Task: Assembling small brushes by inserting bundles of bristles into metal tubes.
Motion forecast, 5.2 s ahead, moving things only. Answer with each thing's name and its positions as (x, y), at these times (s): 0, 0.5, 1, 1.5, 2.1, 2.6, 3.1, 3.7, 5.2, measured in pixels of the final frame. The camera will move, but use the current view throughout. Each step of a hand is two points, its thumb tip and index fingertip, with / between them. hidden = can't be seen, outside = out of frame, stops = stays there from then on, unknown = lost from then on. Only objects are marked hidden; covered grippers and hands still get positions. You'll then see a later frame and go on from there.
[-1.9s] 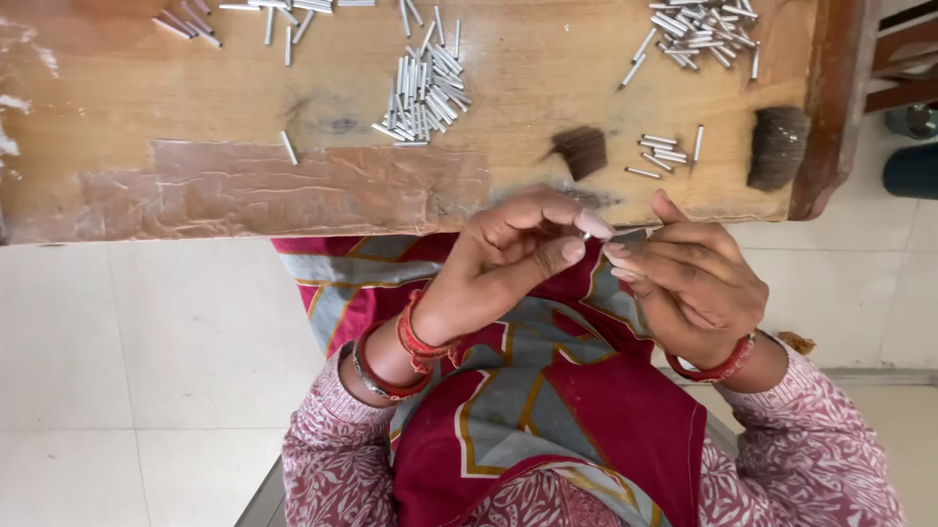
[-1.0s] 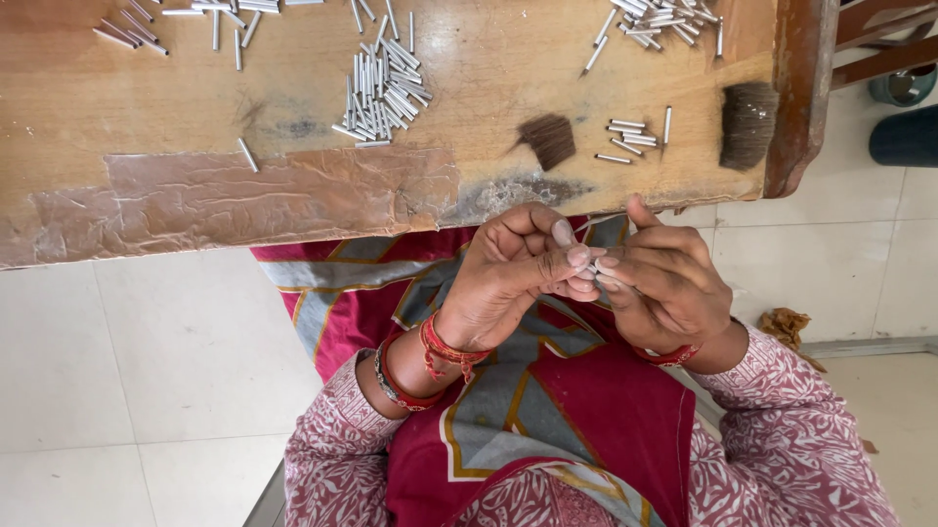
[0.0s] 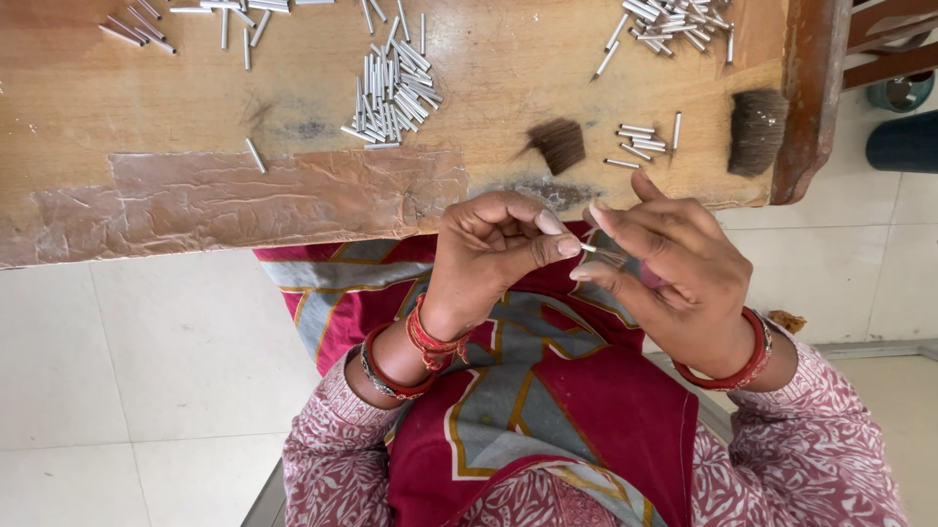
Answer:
small bundle of brown bristles: (558, 145) (558, 145) (558, 145) (557, 147) (571, 172) (576, 167) (559, 149) stops
small silver metal tube: (585, 246) (589, 251) (590, 265) (648, 156) hidden hidden hidden (656, 161) (656, 161)
small silver metal tube: (383, 145) (383, 145) (383, 145) (383, 145) (383, 145) (383, 145) (383, 145) (383, 145) (545, 212)
tiny tuft of brown bristles: hidden hidden hidden hidden hidden hidden (569, 206) (577, 238) (587, 239)
left hand: (563, 247)/(551, 230) (563, 246)/(555, 235) (568, 260)/(560, 252) (554, 156)/(546, 134) (566, 173)/(571, 147) (571, 185)/(574, 137) (550, 171)/(533, 138) (566, 249)/(559, 230) (540, 225)/(560, 191)
right hand: (583, 266)/(598, 206) (609, 261)/(601, 236) (611, 273)/(593, 247) (656, 169)/(661, 158) (620, 211)/(589, 206) (593, 211)/(593, 210) (594, 221)/(581, 207) (590, 252)/(589, 240) (614, 248)/(603, 235)

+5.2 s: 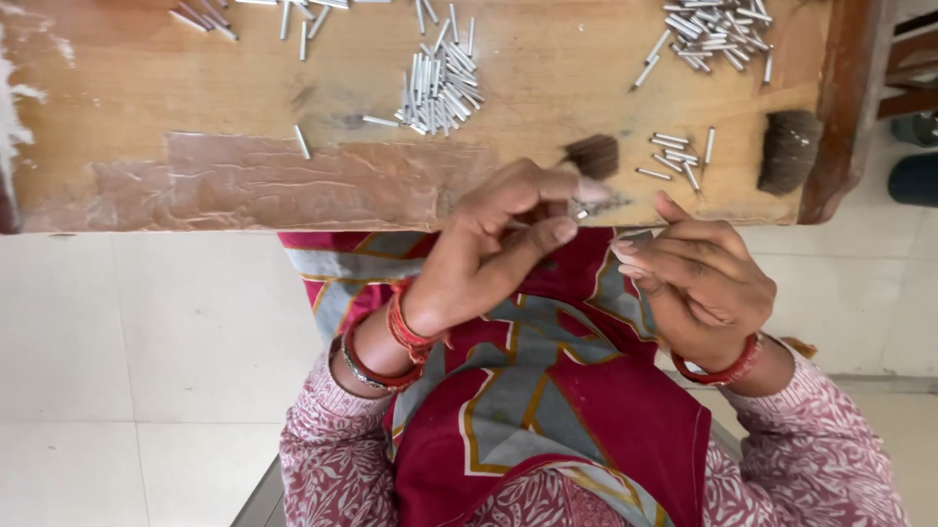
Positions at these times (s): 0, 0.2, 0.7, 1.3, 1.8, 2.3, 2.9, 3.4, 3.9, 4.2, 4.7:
small bundle of brown bristles: (592, 155) (592, 155) (592, 155) (592, 155) (592, 155) (593, 164) (600, 181) (603, 174) (585, 155) stops
small silver metal tube: (582, 214) (609, 264) (617, 268) (616, 254) (617, 261) (677, 158) hidden hidden hidden hidden hidden
tiny tuft of brown bristles: hidden hidden hidden hidden hidden hidden hidden hidden (594, 217) (592, 232) (607, 254)
left hand: (569, 229)/(591, 197) (587, 246)/(593, 232) (589, 253)/(588, 242) (588, 252)/(581, 237) (593, 256)/(585, 245) (586, 169)/(582, 144) (598, 186)/(599, 147) (594, 191)/(600, 142) (556, 180)/(545, 153) (560, 226)/(546, 208) (591, 256)/(586, 245)
right hand: (637, 257)/(628, 243) (626, 266)/(633, 258) (621, 270)/(624, 256) (619, 258)/(622, 234) (622, 268)/(623, 243) (680, 180)/(688, 158) (633, 225)/(616, 219) (620, 226)/(617, 220) (620, 231)/(608, 218) (605, 249)/(603, 228) (619, 260)/(615, 251)

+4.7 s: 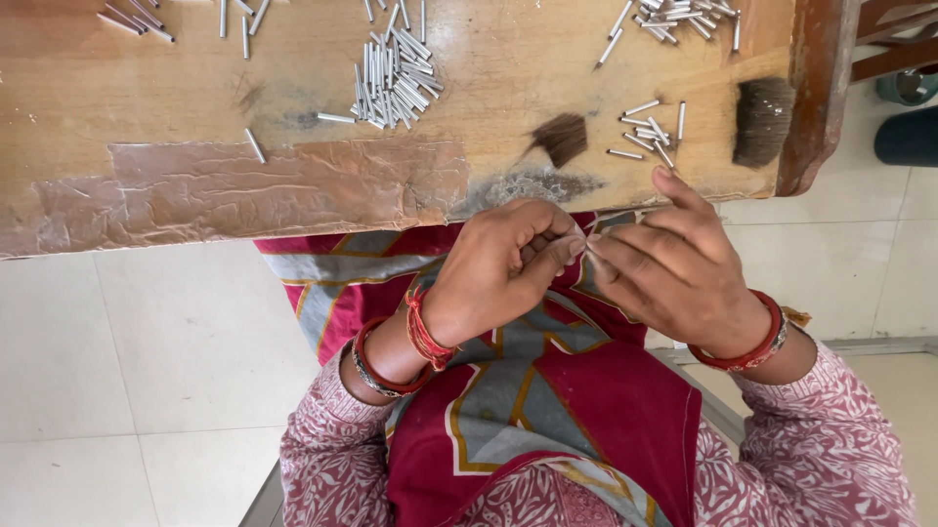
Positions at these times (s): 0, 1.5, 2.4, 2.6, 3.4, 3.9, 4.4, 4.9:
small bundle of brown bristles: (561, 138) (561, 138) (561, 138) (561, 138) (561, 138) (561, 138) (568, 165) (572, 167)
small silver metal tube: (336, 117) (582, 262) (588, 235) (589, 236) (593, 249) (600, 229) hidden hidden
left hand: (570, 246)/(564, 235) (562, 242)/(567, 224) (565, 226)/(558, 213) (565, 229)/(558, 216) (569, 244)/(562, 230) (579, 227)/(576, 218) (565, 162)/(565, 143) (567, 177)/(570, 130)
right hand: (600, 248)/(594, 240) (616, 260)/(612, 255) (606, 240)/(599, 222) (609, 246)/(599, 225) (607, 257)/(606, 231) (616, 234)/(608, 213) (630, 201)/(587, 199) (589, 205)/(588, 194)

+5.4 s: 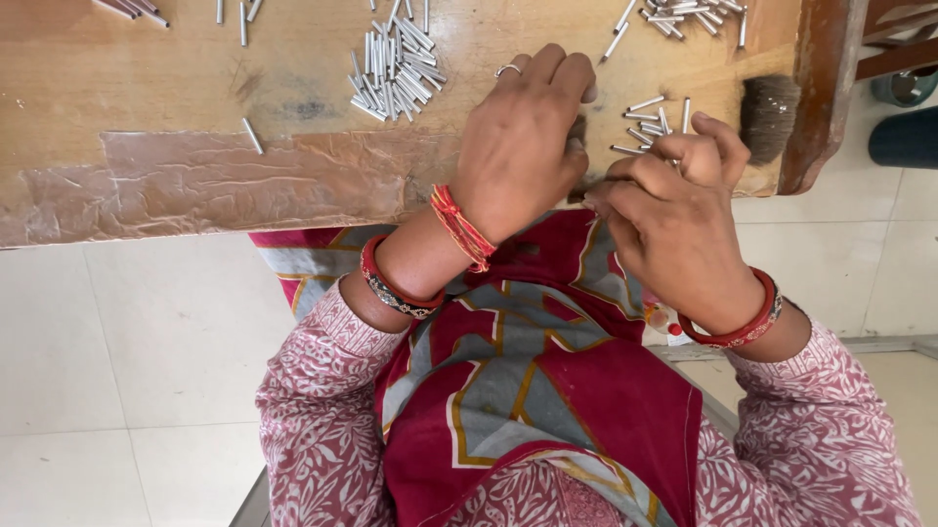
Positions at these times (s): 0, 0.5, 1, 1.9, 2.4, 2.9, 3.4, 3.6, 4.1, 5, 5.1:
small bundle of brown bristles: (577, 132) (560, 123) stops
small silver metal tube: hidden hidden hidden hidden hidden (601, 240) (591, 236) (590, 216) (595, 228) stops
tiny tuft of brown bristles: (577, 195) (574, 198) (581, 223) (599, 217) (594, 218) (608, 242) hidden hidden hidden hidden hidden
left hand: (563, 140)/(578, 93) (518, 171)/(500, 137) (559, 232)/(560, 221) (465, 153)/(459, 147) (427, 123)/(419, 106) (576, 220)/(576, 211) (571, 223)/(568, 211) (565, 210)/(555, 194) (571, 226)/(563, 210) (563, 222)/(556, 211) (569, 225)/(564, 214)
right hand: (612, 206)/(600, 200) (601, 216)/(586, 196) (595, 238)/(594, 226) (623, 222)/(613, 206) (618, 226)/(606, 209) (613, 241)/(620, 229) (599, 234)/(602, 221) (604, 222)/(603, 205) (595, 245)/(613, 193) (604, 240)/(595, 223) (607, 240)/(599, 221)

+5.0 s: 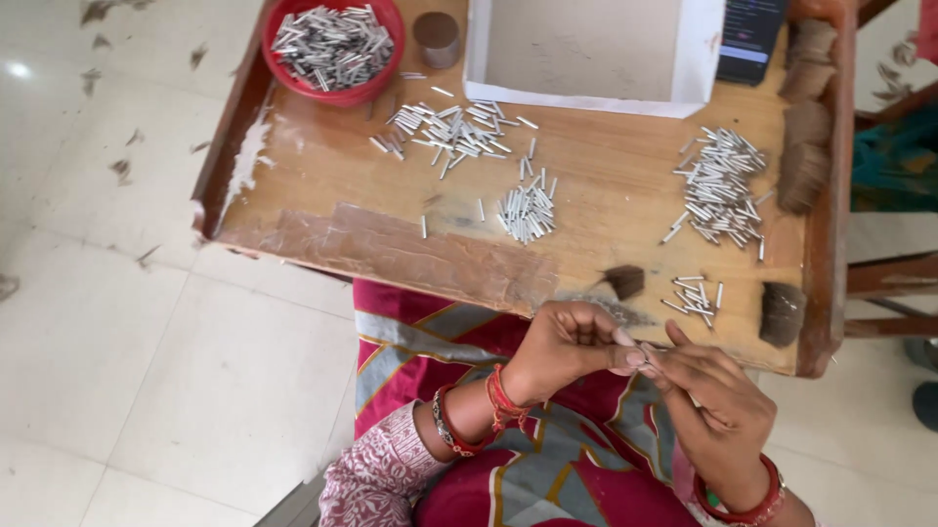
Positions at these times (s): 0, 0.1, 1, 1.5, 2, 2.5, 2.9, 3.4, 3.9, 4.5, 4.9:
small bundle of brown bristles: (624, 281) (624, 281) (632, 311) (643, 322) (646, 321) (641, 301) stops
tiny tuft of brown bristles: hidden hidden hidden hidden hidden (633, 345) (631, 355) (643, 371) (644, 373) (653, 365) (651, 376)
left hand: (624, 349)/(620, 340) (628, 354)/(625, 345) (636, 320)/(636, 308) (637, 317)/(644, 297) (635, 329)/(651, 293) (629, 305)/(627, 276) (610, 343)/(604, 325) (629, 369)/(626, 362) (622, 373)/(629, 372) (546, 229)/(555, 222) (636, 362)/(641, 347)
right hand: (657, 368)/(653, 351) (659, 371)/(656, 352) (683, 390)/(654, 367) (675, 367)/(652, 350) (656, 360)/(651, 353) (651, 365)/(644, 347) (640, 368)/(643, 357) (642, 383)/(651, 364) (664, 386)/(653, 367) (671, 378)/(664, 365) (666, 384)/(667, 373)

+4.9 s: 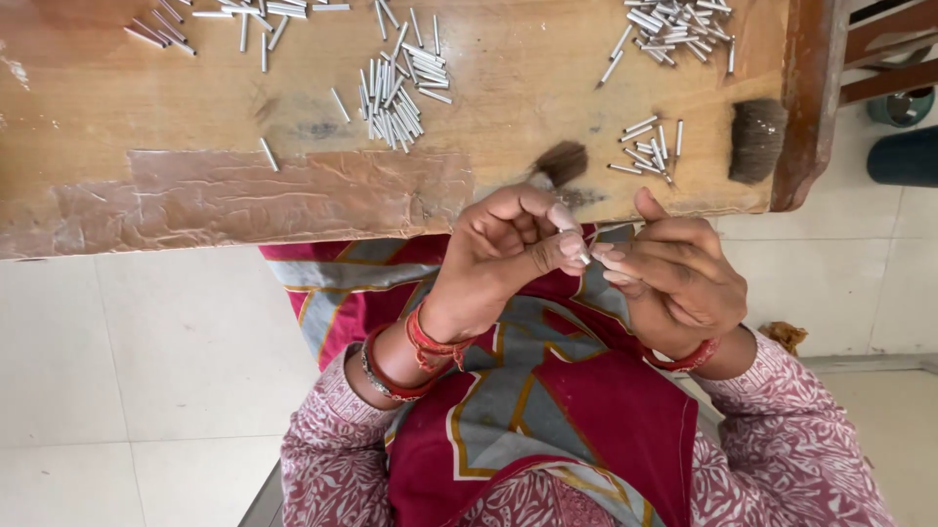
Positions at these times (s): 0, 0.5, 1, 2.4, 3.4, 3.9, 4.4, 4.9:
small bundle of brown bristles: (561, 161) (561, 161) (561, 161) (561, 161) (571, 185) (572, 165) (555, 153) (555, 153)
small silver metal tube: (583, 256) (595, 271) (585, 244) (588, 260) (660, 134) stops
tiny tuft of brown bristles: (592, 253) (601, 272) hidden hidden hidden hidden hidden hidden
left hand: (569, 248)/(571, 228) (571, 256)/(570, 247) (559, 237)/(551, 225) (570, 258)/(563, 250) (568, 187)/(570, 154) (564, 175)/(569, 134) (531, 179)/(509, 159) (548, 236)/(538, 221)
right hand: (611, 256)/(608, 248) (607, 275)/(609, 261) (601, 250)/(597, 231) (602, 263)/(594, 244) (592, 222)/(586, 212) (593, 226)/(588, 220) (593, 230)/(580, 213) (576, 251)/(574, 234)

